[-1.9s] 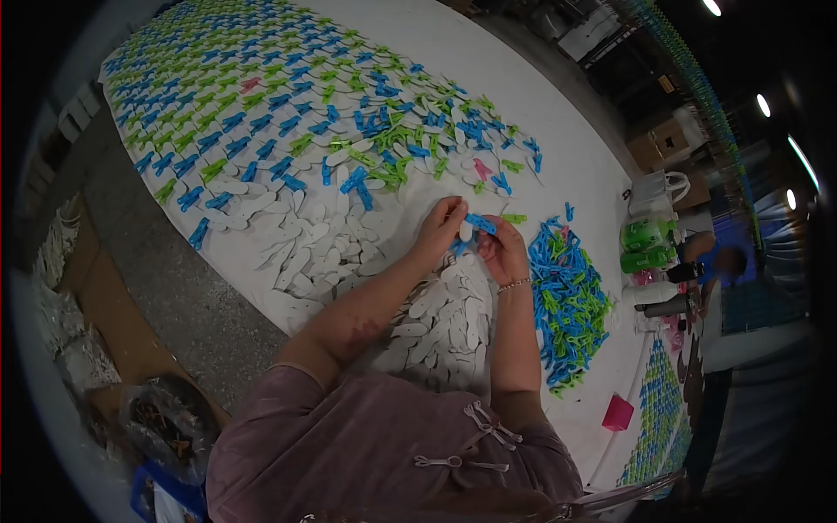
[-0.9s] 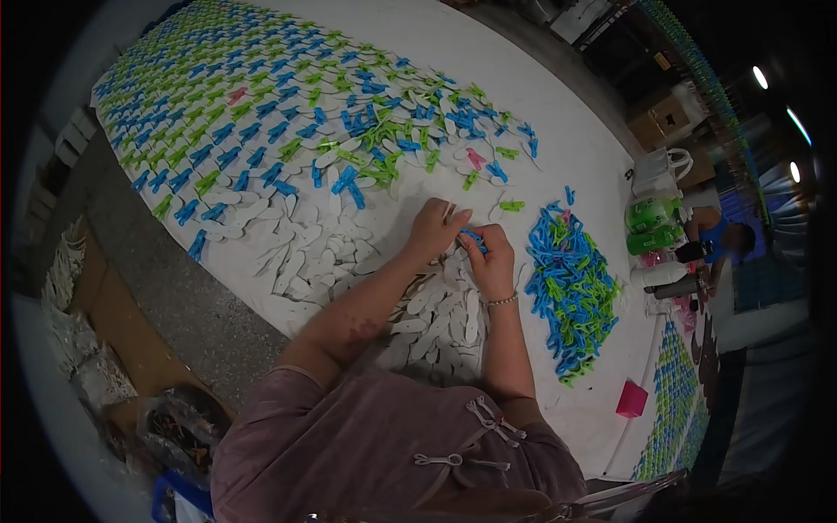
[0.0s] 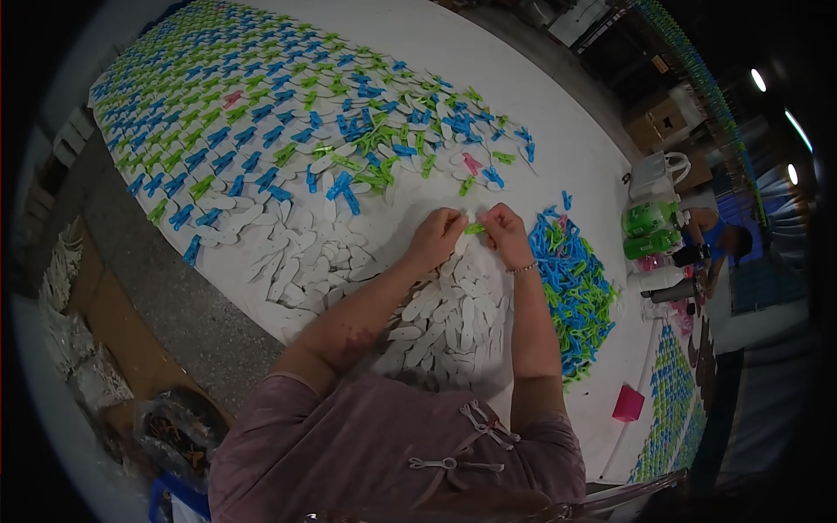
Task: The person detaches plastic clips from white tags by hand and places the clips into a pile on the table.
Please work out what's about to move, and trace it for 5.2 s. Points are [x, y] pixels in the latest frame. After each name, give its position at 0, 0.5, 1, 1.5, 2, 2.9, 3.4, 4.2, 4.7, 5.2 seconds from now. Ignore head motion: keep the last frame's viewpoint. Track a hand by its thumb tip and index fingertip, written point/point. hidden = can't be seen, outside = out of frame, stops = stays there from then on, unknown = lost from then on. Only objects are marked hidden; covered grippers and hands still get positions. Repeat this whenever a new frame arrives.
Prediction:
pink clip: [471, 163] [471, 163] [471, 163] [471, 163] [462, 172] [476, 206] [517, 192] [540, 175] stops
blue clip: [492, 177] [492, 177] hidden hidden hidden [490, 258] [498, 241] hidden hidden hidden
green clip: [466, 186] [466, 186] [471, 189] [476, 192] [478, 204] [480, 231] [505, 213] hidden hidden hidden
bunch of green and blue clips: [375, 174] [375, 174] [375, 174] [375, 174] [375, 174] [375, 174] [375, 174] [375, 174] [426, 172] [461, 237]
stack of white tags: hidden hidden hidden hidden hidden [441, 206] [463, 238] [463, 235] [462, 233] [430, 205]
left hand: [464, 223]/[457, 221] [472, 235]/[458, 242] [474, 234]/[459, 237] [441, 201]/[441, 201] [437, 196]/[439, 197] [444, 205]/[440, 205] [476, 240]/[467, 233] [476, 257]/[478, 239] [465, 244]/[467, 226] [441, 203]/[440, 211]
right hand: [482, 217]/[486, 223] [508, 205]/[531, 179] [461, 159]/[478, 161] [480, 188]/[487, 186] [474, 175]/[478, 173] [486, 215]/[487, 225] [522, 201]/[516, 214] [404, 193]/[401, 162] [420, 183]/[424, 167] [458, 249]/[467, 239]

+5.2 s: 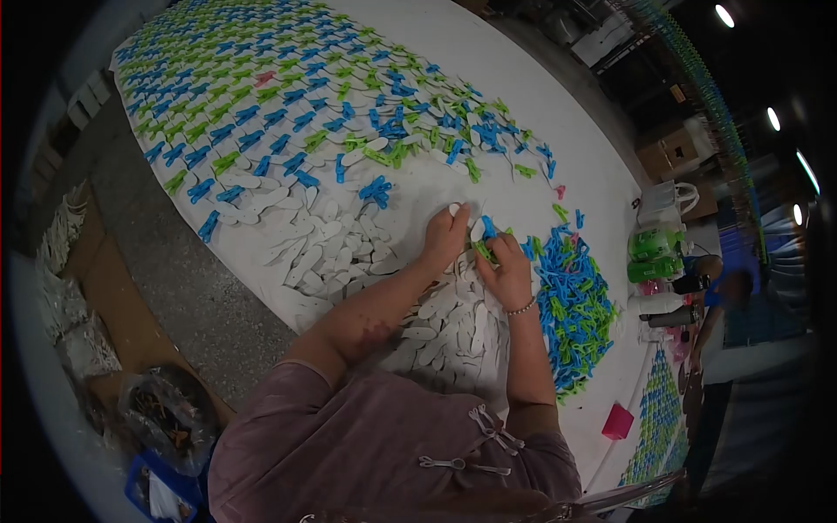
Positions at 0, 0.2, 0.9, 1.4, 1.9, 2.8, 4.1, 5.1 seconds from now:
bunch of green and blue clips: [485, 243] [493, 256] [512, 256] [522, 241] [525, 255] hidden hidden hidden
bunch of blue clips: [375, 191] [375, 191] [375, 191] [375, 191] [375, 191] [408, 187] hidden hidden
handful of mostly green clips: hidden hidden [389, 152] [389, 152] [389, 152] [389, 152] [390, 150] [495, 231]
stack of white tags: [455, 209] [437, 200] [450, 205] [482, 237] [484, 237] hidden hidden [472, 208]
left hand: [467, 208]/[464, 216] [446, 191]/[454, 199] [464, 207]/[464, 218] [497, 241]/[486, 242] [497, 239]/[488, 243] [490, 246]/[488, 219] [482, 228]/[476, 216] [476, 207]/[472, 198]
right hand: [481, 255]/[491, 245] [484, 270]/[496, 261] [506, 270]/[515, 270] [528, 235]/[530, 242] [544, 239]/[545, 236] [409, 193]/[402, 172] [391, 181]/[394, 123] [498, 233]/[493, 220]

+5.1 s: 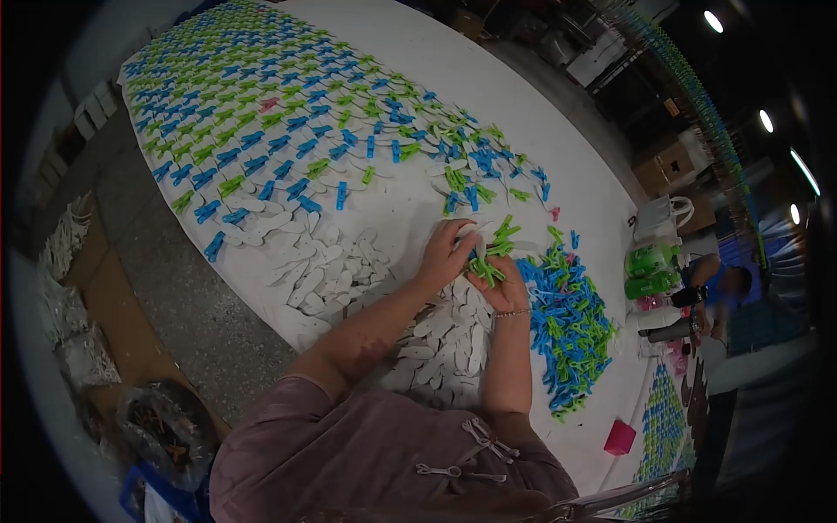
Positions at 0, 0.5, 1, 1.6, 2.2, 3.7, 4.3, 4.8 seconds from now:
handful of mostly green clips: [490, 254] [479, 262] [476, 252] [474, 266] hidden [480, 276] [486, 266] hidden
stack of white tags: [467, 231] [463, 234] [451, 229] [491, 259] [433, 211] [439, 220] [459, 238] [469, 246]
left hand: [470, 231]/[467, 222] [472, 243]/[462, 244] [458, 226]/[460, 230] [497, 273]/[503, 247] [445, 208]/[447, 213] [457, 216]/[453, 218] [476, 242]/[471, 240] [478, 257]/[472, 244]
right hand: [493, 256]/[487, 243] [489, 270]/[479, 253] [472, 252]/[470, 256] [483, 264]/[496, 249] [549, 266]/[566, 255] [485, 281]/[488, 278] [495, 266]/[494, 264] [528, 243]/[537, 239]

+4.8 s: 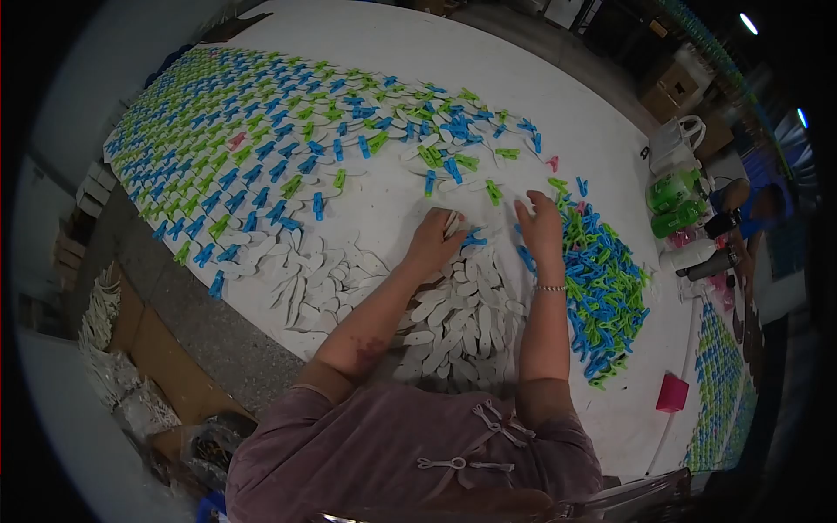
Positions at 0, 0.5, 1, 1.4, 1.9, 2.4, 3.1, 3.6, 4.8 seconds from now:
green clip: [493, 191] [493, 204] [491, 222] hidden hidden hidden hidden hidden hidden
small bunch of blue and green clips: [429, 182] [429, 182] [429, 182] [429, 182] [429, 183] [457, 224] [466, 248] hidden hidden
bunch of green clips: [430, 157] [430, 157] [430, 157] [430, 157] [430, 157] [430, 157] [430, 157] [430, 157] [460, 219]
stack of white tags: [452, 222] [445, 214] [442, 213] [467, 231] [444, 222] [421, 213] [429, 221] [452, 225] [434, 196]
left hand: [464, 232]/[456, 219] [463, 217]/[459, 206] [460, 214]/[460, 212] [478, 237]/[481, 226] [478, 266]/[487, 249] [439, 201]/[440, 212] [447, 209]/[441, 218] [469, 228]/[462, 224] [439, 203]/[439, 203]
right hand: [518, 204]/[529, 196] [494, 213]/[500, 206] [504, 212]/[501, 210] [553, 200]/[567, 193] [426, 191]/[419, 163] [452, 221]/[445, 215] [453, 238]/[459, 240] [538, 207]/[546, 193] [466, 206]/[453, 207]

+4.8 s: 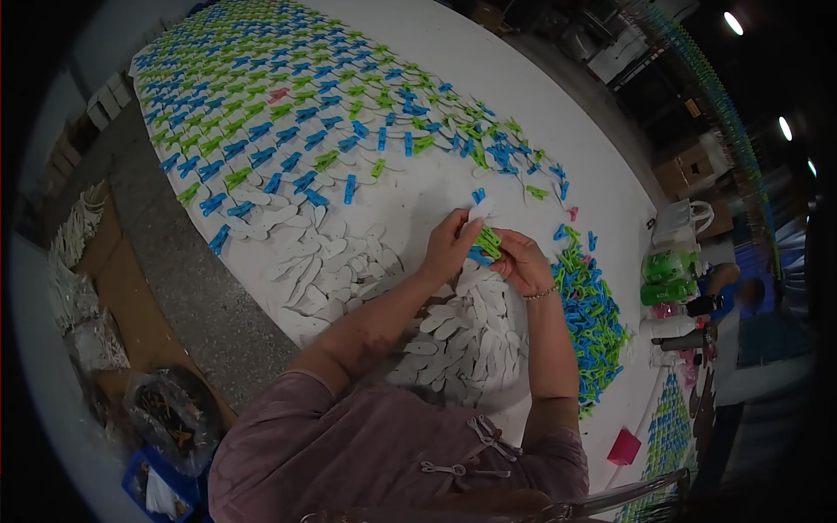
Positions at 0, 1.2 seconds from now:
stack of white tags: [473, 216] [447, 207]
left hand: [477, 225]/[475, 223] [451, 206]/[451, 206]
right hand: [502, 234]/[486, 231] [483, 244]/[485, 246]

